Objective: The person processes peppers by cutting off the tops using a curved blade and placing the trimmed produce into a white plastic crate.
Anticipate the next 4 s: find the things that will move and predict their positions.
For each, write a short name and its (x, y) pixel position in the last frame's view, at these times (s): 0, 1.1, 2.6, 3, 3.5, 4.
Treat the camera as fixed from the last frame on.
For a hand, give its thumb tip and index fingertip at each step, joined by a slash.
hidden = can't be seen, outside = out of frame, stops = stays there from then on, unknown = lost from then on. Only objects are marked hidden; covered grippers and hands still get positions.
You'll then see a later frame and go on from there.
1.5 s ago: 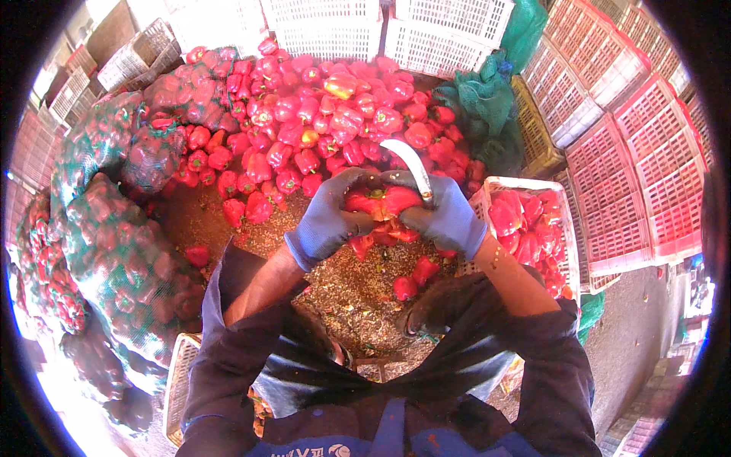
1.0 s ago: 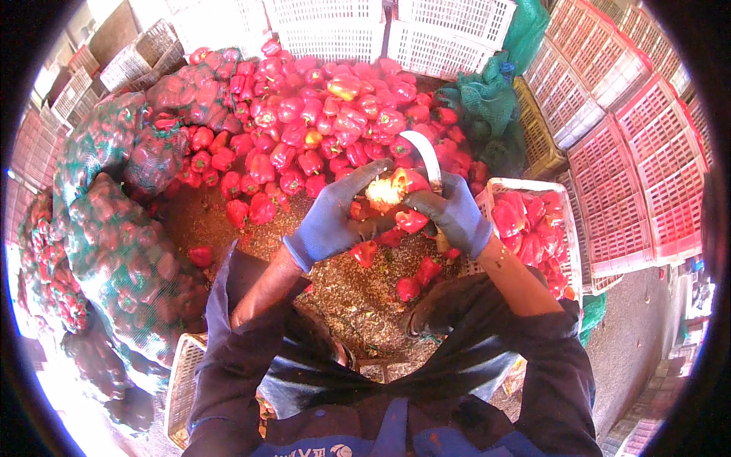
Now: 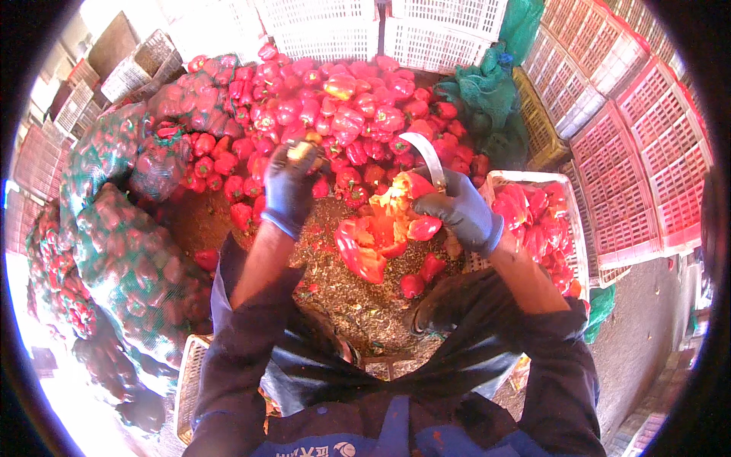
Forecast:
curved knife: (431, 159) (416, 171) (527, 130) (659, 256) hidden hidden
red bell pepper: (386, 226) (397, 208) (449, 165) (625, 256) (573, 303) hidden
pale pepper core: (302, 152) (381, 224) (350, 209) (328, 202) (336, 205) (195, 243)
left hand: (318, 158)/(315, 143) (392, 204)/(398, 198) (364, 201)/(365, 185) (334, 181)/(340, 175) (348, 178)/(349, 174) (207, 235)/(201, 209)
right hand: (413, 200)/(410, 178) (404, 208)/(410, 194) (492, 160)/(489, 148) (630, 266)/(634, 263) (566, 323)/(574, 314) (574, 297)/(581, 304)

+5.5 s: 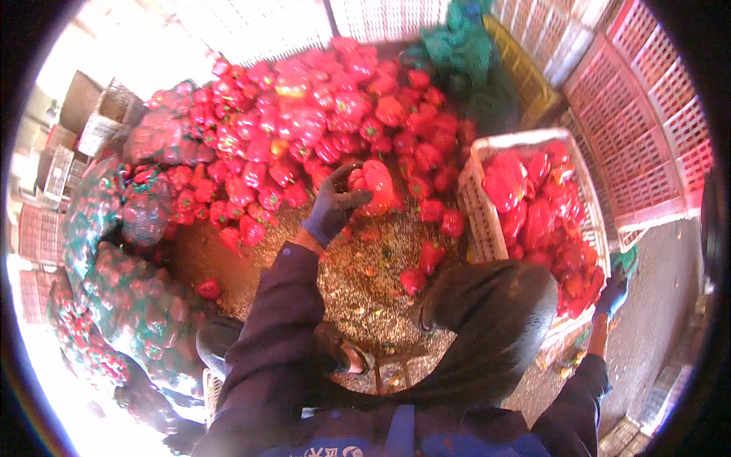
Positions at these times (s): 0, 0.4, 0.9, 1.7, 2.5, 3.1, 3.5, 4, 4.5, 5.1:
curved knife: hidden (505, 155) (318, 193) (345, 191) (373, 175) (341, 224) (404, 171) (396, 171) (665, 177) (610, 198)
large red-orange bell pepper: (373, 187) (287, 207) (271, 235) (262, 223) (311, 232) (300, 231) (324, 218) (332, 218) (630, 174) hidden
yellow-orange pepper piece: hidden hidden hidden hidden hidden hidden hidden hidden (266, 216) (357, 218)
left hand: (374, 193)/(370, 165) (245, 224)/(290, 151) (289, 253)/(267, 195) (235, 217)/(257, 193) (262, 211)/(320, 192) (304, 211)/(319, 209) (330, 234)/(293, 180) (321, 224)/(284, 185) (270, 210)/(271, 204) (361, 220)/(349, 175)
right hand: (621, 270)/(620, 269) (500, 217)/(498, 174) (299, 241)/(313, 188) (321, 248)/(333, 195) (347, 206)/(343, 201) (320, 245)/(330, 222) (362, 200)/(369, 198) (366, 212)/(384, 199) (635, 184)/(644, 181) (577, 222)/(579, 200)

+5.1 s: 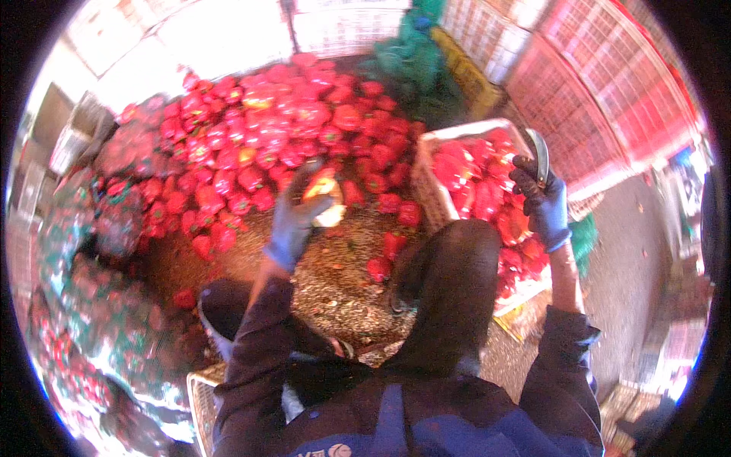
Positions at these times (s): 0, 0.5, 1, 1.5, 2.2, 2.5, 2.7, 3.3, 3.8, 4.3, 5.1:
curved knife: (541, 157) (310, 187) (328, 142) (337, 152) (357, 119) (467, 76) hidden hidden hidden hidden (453, 118)
yellow-orange pepper piece: (323, 200) (310, 219) (315, 193) (327, 181) (333, 155) (445, 106) (555, 153) hidden hidden hidden hidden
pale pepper core: hidden hidden hidden (313, 208) (254, 190) (241, 208) (234, 206) (171, 371) hidden hidden hidden
small red bell pepper: hidden hidden hidden hidden hidden hidden hidden (311, 227) (311, 227) (311, 214) (312, 164)
left hand: (327, 199)/(314, 166) (332, 238)/(313, 181) (317, 207)/(305, 180) (317, 212)/(316, 191) (242, 190)/(254, 182) (226, 210)/(235, 198) (226, 206)/(230, 192) (179, 374)/(165, 368) (159, 295)/(152, 288) (323, 234)/(310, 226) (329, 191)/(286, 128)
right hand: (514, 181)/(514, 165) (314, 210)/(312, 194) (316, 177)/(317, 158) (327, 187)/(328, 177) (332, 154)/(333, 149) (449, 107)/(460, 100) (552, 160)/(559, 153) (526, 208)/(536, 201) (532, 208)/(542, 201) (536, 211)/(543, 202) (451, 143)/(437, 132)

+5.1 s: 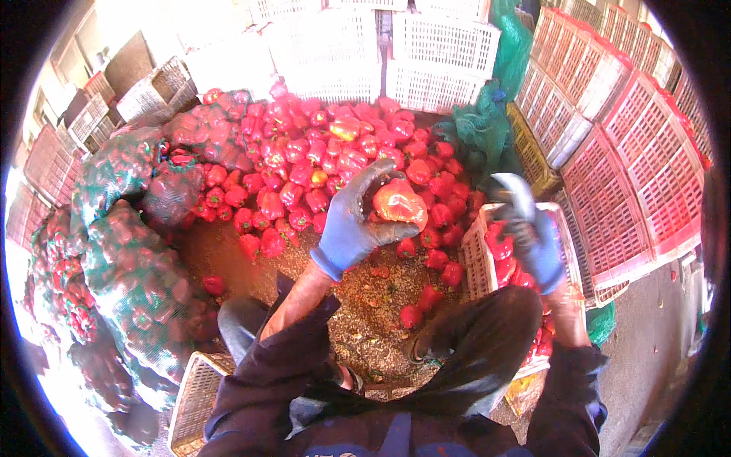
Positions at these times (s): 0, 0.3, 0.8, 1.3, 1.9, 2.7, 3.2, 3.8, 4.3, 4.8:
curved knife: (520, 197) (397, 200) (363, 218) (365, 236) (384, 213) (378, 215) (404, 198) (403, 191) (383, 231) (402, 176)
small red bell pepper: (399, 205) (359, 221) (336, 227) (342, 234) (355, 234) (355, 233) (383, 225) (382, 219) (379, 235) (382, 202)
left hand: (411, 231)/(387, 168) (373, 250)/(346, 197) (340, 244)/(318, 213) (346, 246)/(320, 219) (351, 244)/(343, 219) (358, 239)/(346, 233) (368, 241)/(371, 226) (368, 235)/(373, 229) (377, 239)/(378, 231) (352, 251)/(350, 238)
right hand: (513, 217)/(503, 206) (378, 227)/(379, 211) (354, 242)/(367, 211) (356, 264)/(373, 218) (359, 246)/(365, 212) (369, 240)/(372, 209) (386, 237)/(384, 206) (395, 218)/(393, 198) (381, 238)/(375, 222) (375, 216)/(383, 203)

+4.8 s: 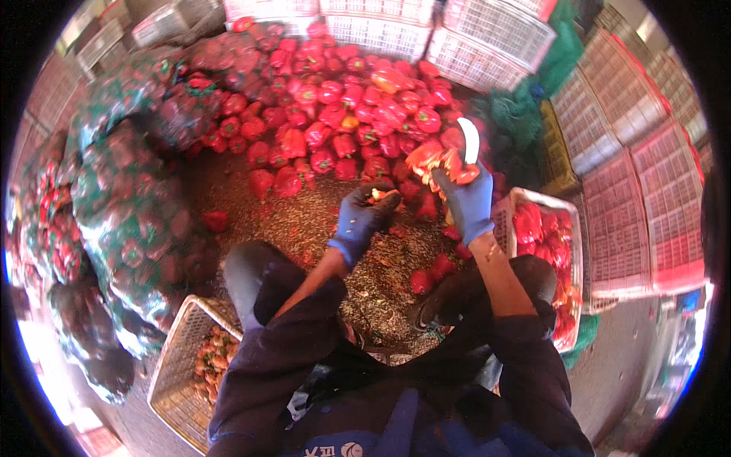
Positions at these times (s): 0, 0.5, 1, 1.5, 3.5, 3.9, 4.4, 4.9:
curved knife: (471, 142) (581, 163) hidden hidden (452, 164) (438, 180) stops
small red bell pepper: (441, 162) (547, 174) hidden hidden hidden hidden hidden hidden
pepper core with red rim: (380, 195) (412, 200) (184, 242) hidden hidden hidden hidden hidden
orange-red bell pepper with green stem: hidden hidden (398, 210) (398, 210) (410, 145) (407, 146) (382, 123) (424, 183)
left hand: (398, 205)/(397, 191) (418, 216)/(419, 187) (179, 257)/(179, 244) (310, 169)/(304, 146) (423, 179)/(398, 127) (424, 181)/(395, 124) (383, 138)/(373, 110) (421, 202)/(420, 161)
right hand: (435, 174)/(444, 163) (544, 181)/(553, 176) (547, 295)/(553, 287) (565, 269)/(560, 273) (445, 178)/(450, 154) (437, 189)/(441, 164) (443, 192)/(445, 172) (425, 216)/(435, 164)

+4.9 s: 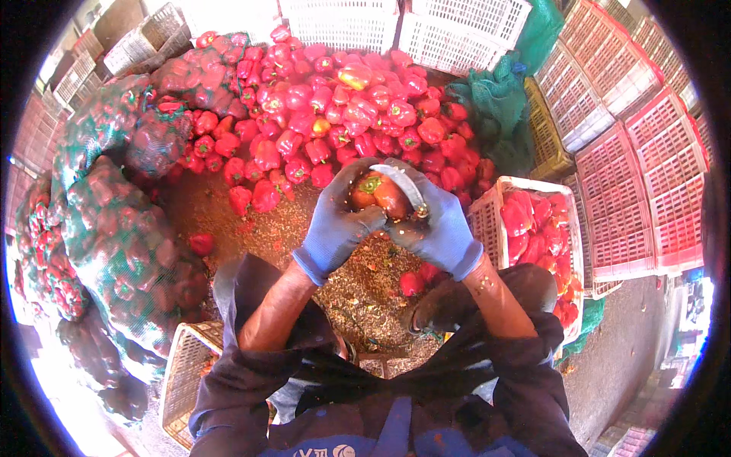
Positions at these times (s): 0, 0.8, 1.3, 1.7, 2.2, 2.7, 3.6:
curved knife: (405, 185) (424, 173) (434, 166) (427, 171) (522, 147) (555, 263) (564, 238)
orange-red bell pepper with green stem: (379, 194) (394, 201) (393, 216) (393, 216) (499, 176) (540, 271) hidden
pale pepper core: hidden hidden (385, 196) (378, 183) (219, 177) (196, 311) hidden
left hand: (383, 213)/(378, 164) (384, 220)/(387, 172) (390, 209)/(390, 176) (386, 191)/(382, 171) (220, 182)/(219, 164) (162, 268)/(153, 249) (412, 201)/(399, 197)
right hand: (389, 227)/(393, 168) (402, 204)/(401, 183) (407, 205)/(401, 188) (405, 206)/(403, 191) (505, 178)/(516, 157) (551, 261)/(562, 255) (555, 235)/(561, 234)

